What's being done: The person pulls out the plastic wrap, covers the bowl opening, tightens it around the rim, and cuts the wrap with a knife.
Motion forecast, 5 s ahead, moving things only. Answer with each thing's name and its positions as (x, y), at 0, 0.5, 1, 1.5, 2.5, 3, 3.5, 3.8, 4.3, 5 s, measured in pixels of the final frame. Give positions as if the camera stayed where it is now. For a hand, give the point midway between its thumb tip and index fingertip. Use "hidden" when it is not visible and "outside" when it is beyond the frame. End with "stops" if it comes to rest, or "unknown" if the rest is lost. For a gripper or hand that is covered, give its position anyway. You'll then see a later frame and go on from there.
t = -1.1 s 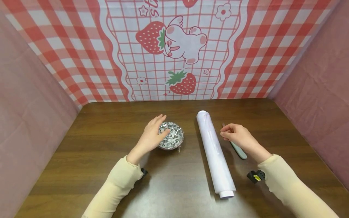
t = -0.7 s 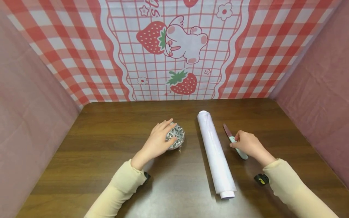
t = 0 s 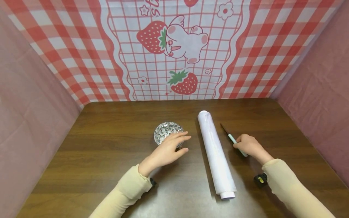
folding knife with mint-green handle: (234, 141) (233, 128) (212, 125) (201, 129) (191, 133) (190, 130) (189, 127) (188, 125) (189, 126) (188, 132)
left hand: (192, 142) (192, 144) (195, 141) (193, 128) (184, 131) (182, 127) (181, 125) (179, 124) (182, 126) (187, 130)
right hand: (239, 145) (238, 130) (221, 126) (210, 130) (199, 131) (199, 128) (197, 126) (195, 126) (194, 127) (191, 130)

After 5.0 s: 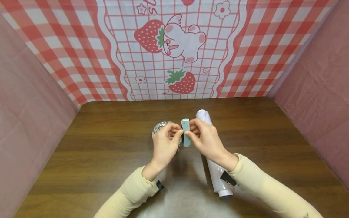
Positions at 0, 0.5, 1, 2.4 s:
folding knife with mint-green handle: (186, 131) (192, 130) (204, 128) hidden
left hand: (185, 129) (192, 131) (202, 137) unknown
right hand: (189, 129) (196, 126) (208, 124) unknown

